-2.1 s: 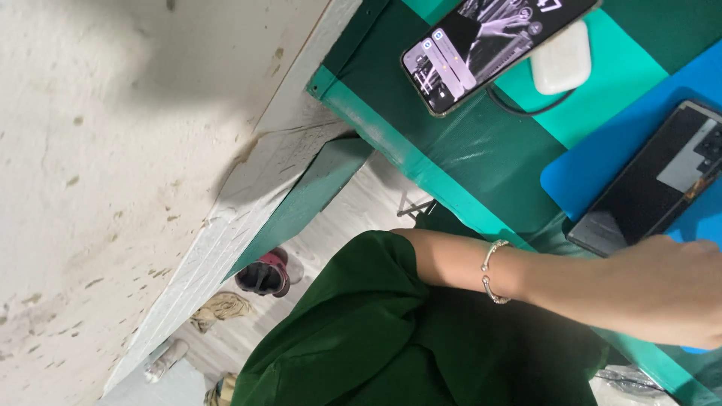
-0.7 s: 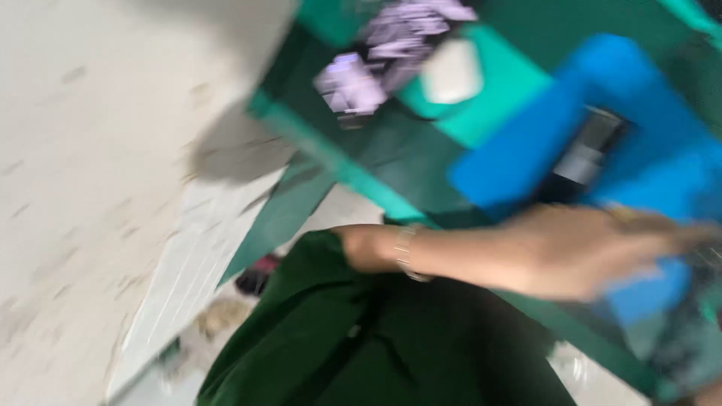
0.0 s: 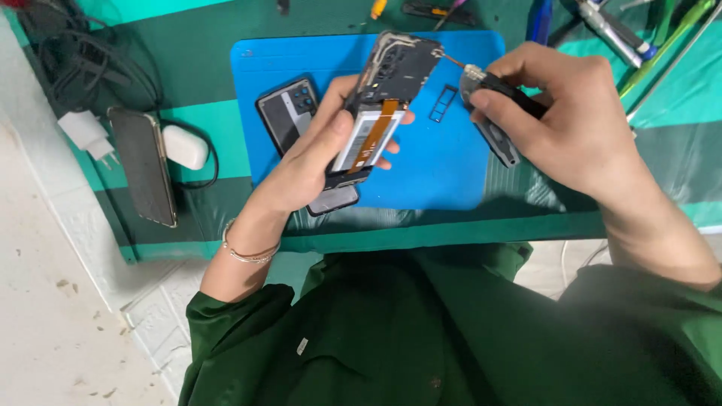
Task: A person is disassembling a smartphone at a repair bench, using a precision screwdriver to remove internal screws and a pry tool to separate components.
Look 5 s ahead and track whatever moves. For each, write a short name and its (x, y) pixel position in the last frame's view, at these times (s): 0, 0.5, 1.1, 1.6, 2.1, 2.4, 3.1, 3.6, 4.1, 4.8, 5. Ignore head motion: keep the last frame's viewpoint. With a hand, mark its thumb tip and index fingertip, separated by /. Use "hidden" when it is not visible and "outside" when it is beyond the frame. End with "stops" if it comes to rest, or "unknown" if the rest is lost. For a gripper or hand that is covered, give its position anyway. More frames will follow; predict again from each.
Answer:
opened smartphone with exposed battery: (381, 109) (394, 106) (397, 117) (394, 124) (405, 103) (411, 97) (406, 102) (406, 99) (405, 96) (387, 88) (374, 84)
black precision screwdriver with silver collar: (502, 88) (502, 85) (488, 99) (484, 100) (489, 103) (493, 94) (487, 96) (483, 96) (480, 95) (477, 94) (470, 91)
left hand: (346, 123)/(381, 86) (365, 109)/(389, 82) (372, 121)/(403, 86) (366, 127)/(399, 95) (391, 136)/(403, 77) (396, 135)/(408, 73) (392, 134)/(401, 73) (394, 132)/(399, 72) (391, 130)/(398, 69) (374, 125)/(379, 63) (362, 120)/(363, 60)
right hand: (476, 97)/(479, 95) (485, 94)/(482, 90) (477, 114)/(468, 75) (485, 110)/(465, 82) (483, 108)/(480, 103) (479, 107)/(485, 74) (466, 116)/(478, 84) (480, 99)/(475, 104) (472, 106)/(458, 90) (459, 106)/(472, 79) (461, 101)/(466, 72)

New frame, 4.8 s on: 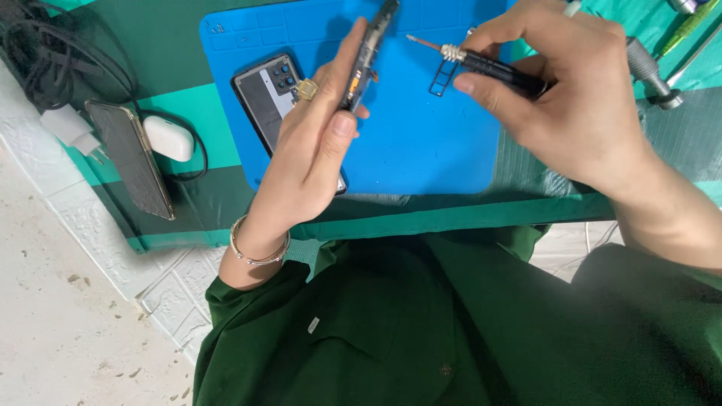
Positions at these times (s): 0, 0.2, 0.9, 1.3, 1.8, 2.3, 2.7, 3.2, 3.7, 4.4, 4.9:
opened smartphone with exposed battery: (361, 70) (346, 65) (360, 97) (376, 98) (381, 94) (383, 89) (394, 118) (393, 97) (383, 102) (372, 93) (379, 92)
black precision screwdriver with silver collar: (481, 64) (474, 59) (479, 93) (474, 93) (470, 102) (475, 108) (478, 114) (490, 114) (476, 110) (453, 111) (470, 102)
left hand: (347, 118)/(350, 37) (333, 112)/(329, 34) (326, 127)/(344, 41) (349, 138)/(364, 52) (357, 147)/(372, 65) (367, 142)/(377, 60) (364, 150)/(386, 66) (380, 156)/(391, 69) (351, 165)/(367, 76) (340, 154)/(349, 72) (357, 147)/(366, 66)
right hand: (458, 82)/(474, 46) (463, 72)/(469, 35) (458, 107)/(455, 70) (456, 111)/(453, 69) (485, 90)/(451, 119) (462, 126)/(466, 81) (467, 140)/(473, 91) (475, 132)/(474, 103) (458, 108)/(453, 110) (440, 117)/(439, 130) (444, 116)/(467, 85)

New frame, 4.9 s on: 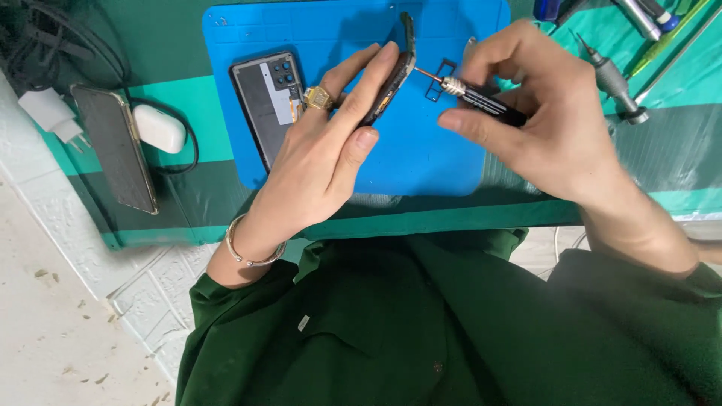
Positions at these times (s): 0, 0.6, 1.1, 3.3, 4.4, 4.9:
opened smartphone with exposed battery: (389, 85) (396, 79) (349, 66) (321, 103) stops
black precision screwdriver with silver collar: (476, 97) (483, 94) (474, 67) (439, 124) (446, 123) (438, 20)
left hand: (371, 132)/(385, 56) (380, 127)/(388, 58) (341, 115)/(333, 42) (398, 38)/(394, 29) (362, 390)/(414, 400) outside
right hand: (450, 109)/(474, 82) (459, 100)/(465, 83) (454, 72)/(463, 40) (443, 129)/(434, 96) (464, 110)/(449, 103) (429, 42)/(428, 17)

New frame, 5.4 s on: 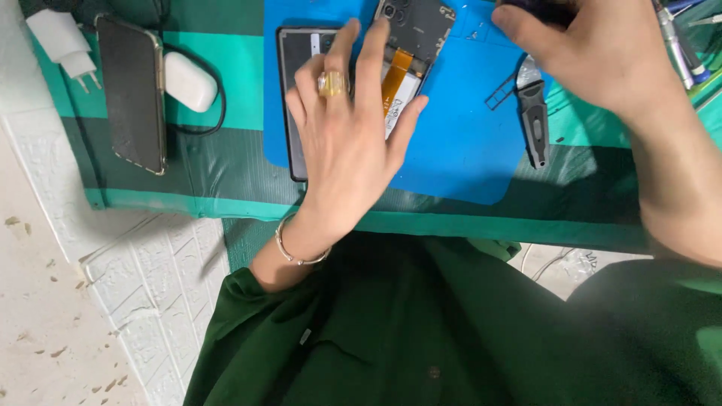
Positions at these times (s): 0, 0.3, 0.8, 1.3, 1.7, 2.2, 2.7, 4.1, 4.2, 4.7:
opened smartphone with exposed battery: (404, 65) (418, 53) (447, 81) (435, 100) (424, 111) (431, 103) (478, 72) (460, 48) (458, 49) (453, 55)
black precision screwdriver with silver collar: (536, 8) (552, 28) (582, 74) (563, 77) (514, 121) (518, 128) (557, 101) (547, 30) stops
left hand: (428, 96)/(383, 34) (426, 81)/(399, 5) (487, 110)/(400, 3) (461, 116)/(460, 69) (461, 124)/(472, 66) (469, 125)/(470, 46) (512, 114)/(520, 6) outside (485, 2)/outside (478, 10)/outside
right hand: (506, 17)/(520, 2) (529, 38)/(537, 27) (533, 92)/(530, 50) (527, 98)/(554, 60) (499, 144)/(506, 93) (512, 141)/(508, 96) (536, 111)/(536, 67) (530, 34)/(529, 20) (526, 45)/outside (529, 39)/(523, 24)

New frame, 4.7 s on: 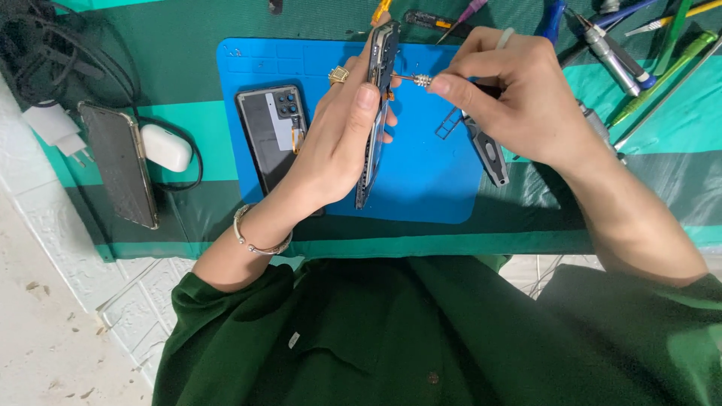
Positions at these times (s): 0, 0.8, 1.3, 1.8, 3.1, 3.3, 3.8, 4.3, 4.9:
opened smartphone with exposed battery: (376, 113) (372, 115) (374, 117) (387, 123) (348, 99) (344, 99) (348, 113) (369, 121) (372, 123)
black precision screwdriver with silver collar: (453, 85) (457, 85) (457, 85) (465, 78) (441, 57) (438, 58) (468, 56) (490, 84) (494, 86)
left hand: (367, 94)/(384, 36) (367, 89)/(382, 25) (369, 90)/(381, 28) (358, 99)/(412, 107) (315, 80)/(377, 59) (310, 80)/(374, 62) (304, 86)/(390, 62) (318, 94)/(396, 51) (331, 109)/(406, 73)
right hand: (438, 95)/(436, 78) (437, 92)/(433, 73) (438, 98)/(447, 69) (422, 97)/(428, 89) (429, 64)/(436, 61) (423, 63)/(431, 64) (455, 69)/(446, 60) (479, 92)/(469, 60) (483, 96)/(467, 61)

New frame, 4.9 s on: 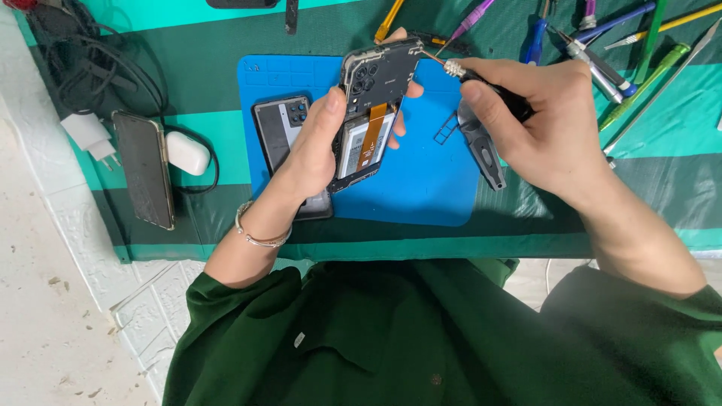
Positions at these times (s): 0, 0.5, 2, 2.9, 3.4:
opened smartphone with exposed battery: (372, 115) (379, 114) (407, 104) (402, 133) (374, 163)
black precision screwdriver with silver collar: (478, 83) (477, 86) (502, 95) (511, 77) (489, 78)
left hand: (338, 98)/(402, 74) (345, 110)/(401, 62) (377, 150)/(411, 68) (413, 156)/(403, 101) (347, 138)/(394, 120)
right hand: (468, 91)/(455, 64) (486, 81)/(478, 123) (485, 100)/(489, 74) (498, 88)/(504, 61) (487, 81)/(504, 68)

